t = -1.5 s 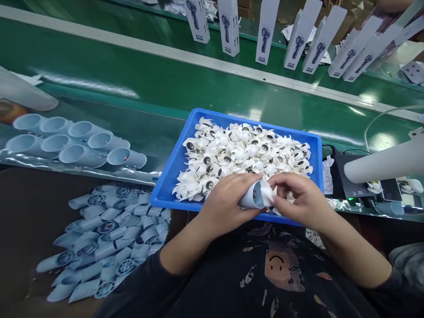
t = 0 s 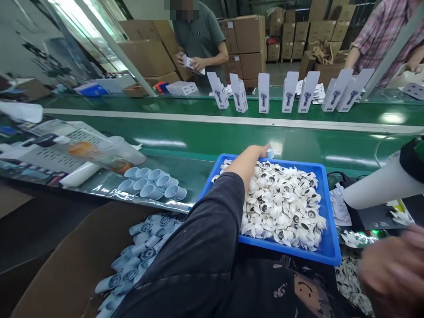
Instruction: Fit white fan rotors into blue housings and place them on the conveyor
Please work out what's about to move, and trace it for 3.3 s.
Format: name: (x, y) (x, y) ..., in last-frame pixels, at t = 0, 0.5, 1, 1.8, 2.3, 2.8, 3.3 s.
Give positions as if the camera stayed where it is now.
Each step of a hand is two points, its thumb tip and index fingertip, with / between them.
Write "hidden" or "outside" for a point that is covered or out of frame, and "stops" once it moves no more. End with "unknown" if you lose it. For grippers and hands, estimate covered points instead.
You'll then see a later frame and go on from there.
light blue fan housing: (270, 153) (279, 152) stops
light blue fan housing: (176, 193) (174, 190) (241, 213) (303, 247) (303, 250) (250, 218) (251, 214)
white cone-shaped dispenser with green cap: (388, 181) (388, 181) (401, 202) (381, 185) (370, 182) (402, 203) (402, 203)
left hand: (278, 151)/(276, 143) (179, 192)/(174, 179) (246, 234)/(245, 196) (323, 261)/(309, 244) (317, 269)/(312, 228) (265, 230)/(258, 207) (262, 225)/(255, 203)

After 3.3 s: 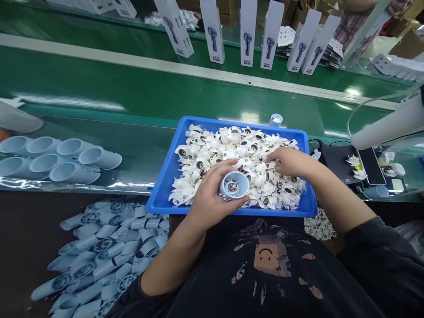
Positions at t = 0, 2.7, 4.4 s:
light blue fan housing: (235, 185) (292, 120) (292, 120)
light blue fan housing: (74, 173) (127, 163) (219, 181)
white cone-shaped dispenser with green cap: (394, 126) (359, 162) (366, 160)
left hand: (248, 195)/(237, 173) (145, 163)/(107, 141) (232, 194)/(222, 170)
right hand: (278, 166)/(265, 163) (390, 157)/(367, 128) unknown

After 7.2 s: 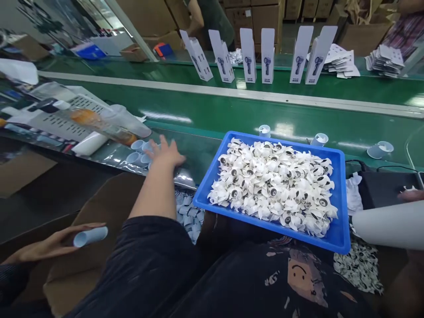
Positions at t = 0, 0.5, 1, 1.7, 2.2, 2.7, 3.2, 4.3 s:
light blue fan housing: hidden (171, 164) (172, 164) (269, 213) (308, 235) (311, 233) (239, 199) (253, 207)
white cone-shaped dispenser with green cap: hidden hidden (419, 219) outside (415, 199) (406, 194) (409, 213) (409, 213)
left hand: (200, 152)/(194, 143) (190, 162)/(175, 159) (186, 163)/(181, 161) (270, 219)/(278, 193) (316, 240)/(312, 227) (319, 244)/(320, 218) (244, 214)/(246, 183) (266, 222)/(259, 194)

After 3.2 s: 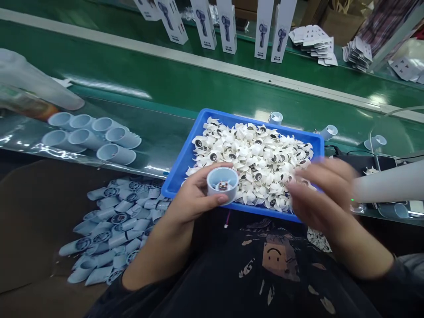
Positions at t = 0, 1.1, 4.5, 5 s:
light blue fan housing: (223, 185) (240, 191) hidden hidden
light blue fan housing: hidden hidden (172, 147) (180, 150)
cluster of light blue fan housings: (89, 135) (89, 135) (174, 127) (173, 124)
left hand: (229, 199)/(230, 167) (253, 206)/(245, 179) (174, 116)/(170, 109) (174, 157)/(168, 145)
right hand: (277, 154)/(276, 147) (264, 149)/(259, 148) unknown

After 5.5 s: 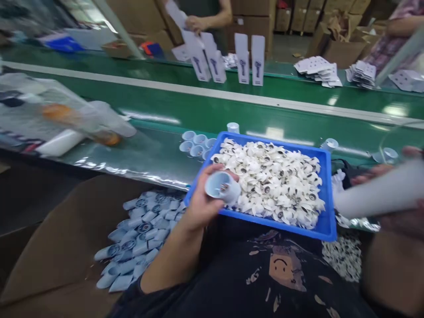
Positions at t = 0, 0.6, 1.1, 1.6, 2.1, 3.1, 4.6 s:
light blue fan housing: (222, 187) (300, 223) (299, 225) (250, 215) (246, 202) (288, 203) (292, 131)
white cone-shaped dispenser with green cap: hidden (387, 167) (378, 167) (416, 192) stops
white fan rotor: hidden hidden hidden hidden (255, 166) (285, 204) hidden
left hand: (225, 202)/(221, 169) (321, 235)/(311, 219) (317, 245)/(313, 214) (254, 241)/(260, 205) (260, 223)/(254, 189) (296, 215)/(293, 191) (297, 139)/(294, 132)

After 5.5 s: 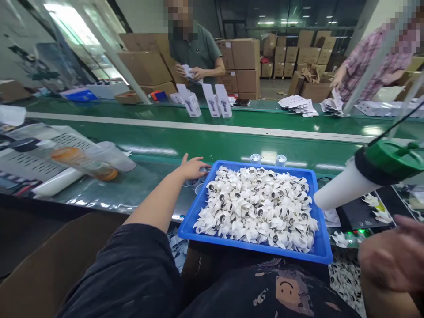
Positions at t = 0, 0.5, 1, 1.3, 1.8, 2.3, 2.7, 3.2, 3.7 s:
light blue fan housing: (201, 170) (193, 160) (280, 237) (291, 249) (290, 248) (242, 224) (244, 220) (258, 233) (256, 246)
white cone-shaped dispenser with green cap: (364, 177) (386, 193) (367, 182) (362, 188) (353, 184) (361, 199) stops
white fan rotor: hidden hidden hidden hidden hidden hidden (296, 227) (279, 226) (260, 245)
left hand: (206, 174)/(213, 170) (203, 163)/(198, 153) (288, 253)/(289, 222) (309, 261)/(302, 237) (308, 262)/(303, 236) (256, 236)/(251, 211) (258, 234)/(249, 208) (269, 251)/(266, 218) (267, 245)/(268, 225)

